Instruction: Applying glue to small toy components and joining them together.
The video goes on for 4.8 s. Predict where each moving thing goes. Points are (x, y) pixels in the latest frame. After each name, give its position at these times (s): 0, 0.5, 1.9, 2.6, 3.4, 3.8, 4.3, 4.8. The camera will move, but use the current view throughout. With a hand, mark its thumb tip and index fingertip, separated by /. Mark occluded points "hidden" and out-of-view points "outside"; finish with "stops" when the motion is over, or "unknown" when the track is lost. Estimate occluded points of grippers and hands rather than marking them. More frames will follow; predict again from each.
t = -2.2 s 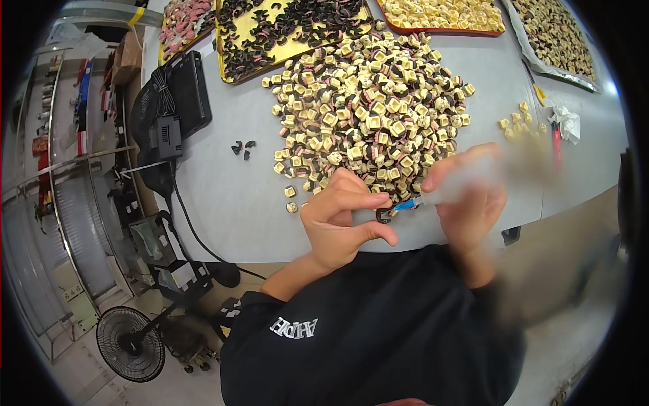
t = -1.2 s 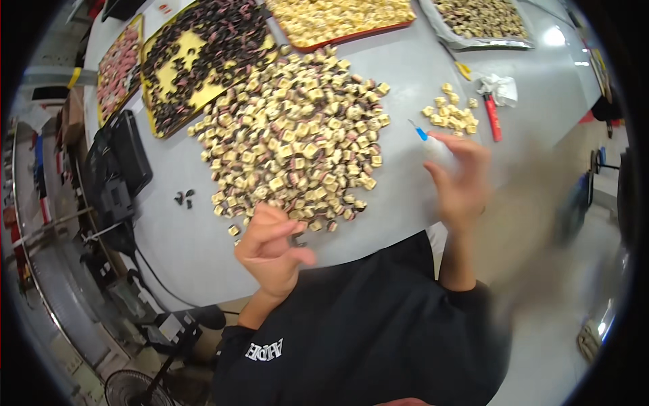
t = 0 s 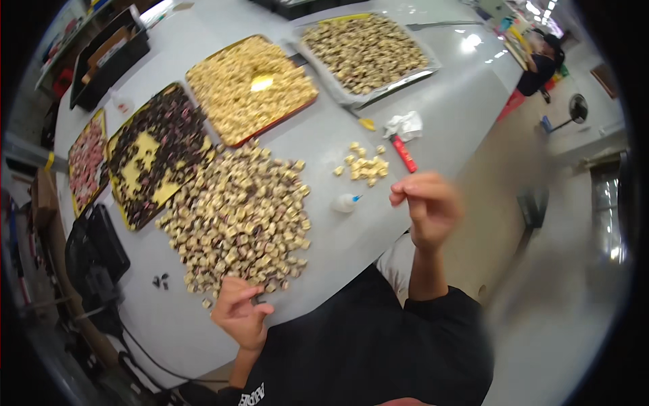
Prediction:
glue bottle with blue nozzle: (346, 203) (346, 203) (346, 203) (346, 203) (346, 203) (346, 203) (353, 197) (310, 206)
cream toy head piece: hidden hidden (279, 299) (285, 280) hidden hidden hidden hidden
dark curved toy piece: (165, 286) (165, 286) (165, 286) (165, 286) (168, 288) (169, 284) (194, 284) (225, 284)
left hand: (279, 307)/(256, 287) (274, 299)/(250, 277) (294, 309)/(271, 294) (232, 316)/(239, 296) (172, 294)/(164, 288) (172, 289)/(168, 286) (193, 281)/(191, 278) (223, 280)/(227, 272)
right hand: (410, 186)/(409, 180) (348, 250)/(344, 243) (283, 304)/(274, 274) (290, 285)/(271, 273) (398, 249)/(406, 239) (408, 219)/(416, 207) (360, 206)/(364, 185) (316, 217)/(317, 191)

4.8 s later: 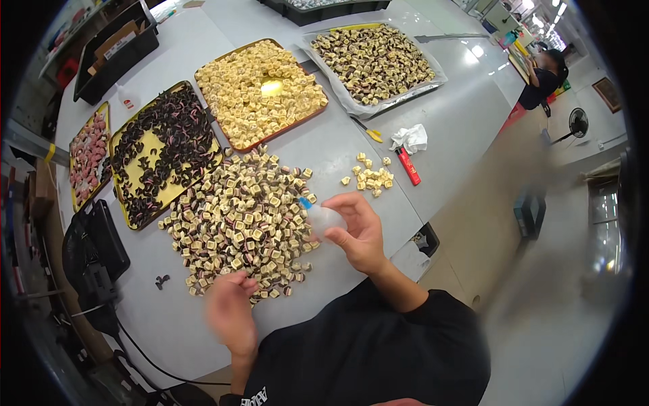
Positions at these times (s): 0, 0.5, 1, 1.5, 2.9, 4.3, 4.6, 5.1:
glue bottle with blue nozzle: (324, 219) (308, 240) (301, 247) (305, 250) (310, 256) (322, 246) (358, 211) (356, 208)
dark curved toy piece: (223, 295) (266, 294) (265, 290) (267, 297) (269, 300) (265, 293) (276, 274) (266, 285)
left hand: (228, 289)/(232, 281) (271, 295)/(267, 280) (272, 296)/(262, 283) (277, 304)/(272, 291) (283, 306)/(274, 295) (280, 301)/(267, 287) (280, 290)/(269, 278) (267, 292)/(256, 280)
right hand: (326, 229)/(327, 203) (345, 218)/(313, 215) (330, 230)/(308, 222) (334, 234)/(311, 227) (325, 254)/(309, 236) (330, 247)/(315, 227) (364, 224)/(362, 198) (360, 216)/(377, 195)

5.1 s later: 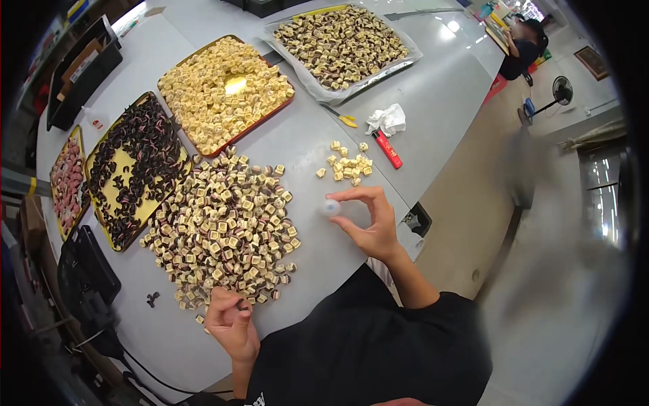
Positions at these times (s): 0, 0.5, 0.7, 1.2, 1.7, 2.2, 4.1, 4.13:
dark curved toy piece: (243, 306) (244, 303) (247, 305) (248, 312) (257, 320) hidden hidden hidden
cream toy head piece: hidden (369, 170) (367, 170) (324, 232) (262, 314) (257, 320) hidden hidden
dark curved toy piece: (150, 300) (150, 300) (150, 300) (150, 300) (150, 300) (150, 300) (162, 307) (162, 308)
left hand: (248, 311)/(236, 300) (252, 308)/(237, 298) (255, 310)/(239, 300) (257, 318)/(241, 307) (266, 323)/(249, 318) (265, 324)/(248, 319) (165, 325)/(153, 318) (166, 323)/(154, 317)
right hand: (336, 218)/(349, 195) (373, 185)/(379, 169) (373, 177)/(374, 167) (387, 185)/(394, 172) (271, 316)/(267, 302) (263, 322)/(258, 309) (400, 244)/(411, 227) (399, 238)/(409, 220)

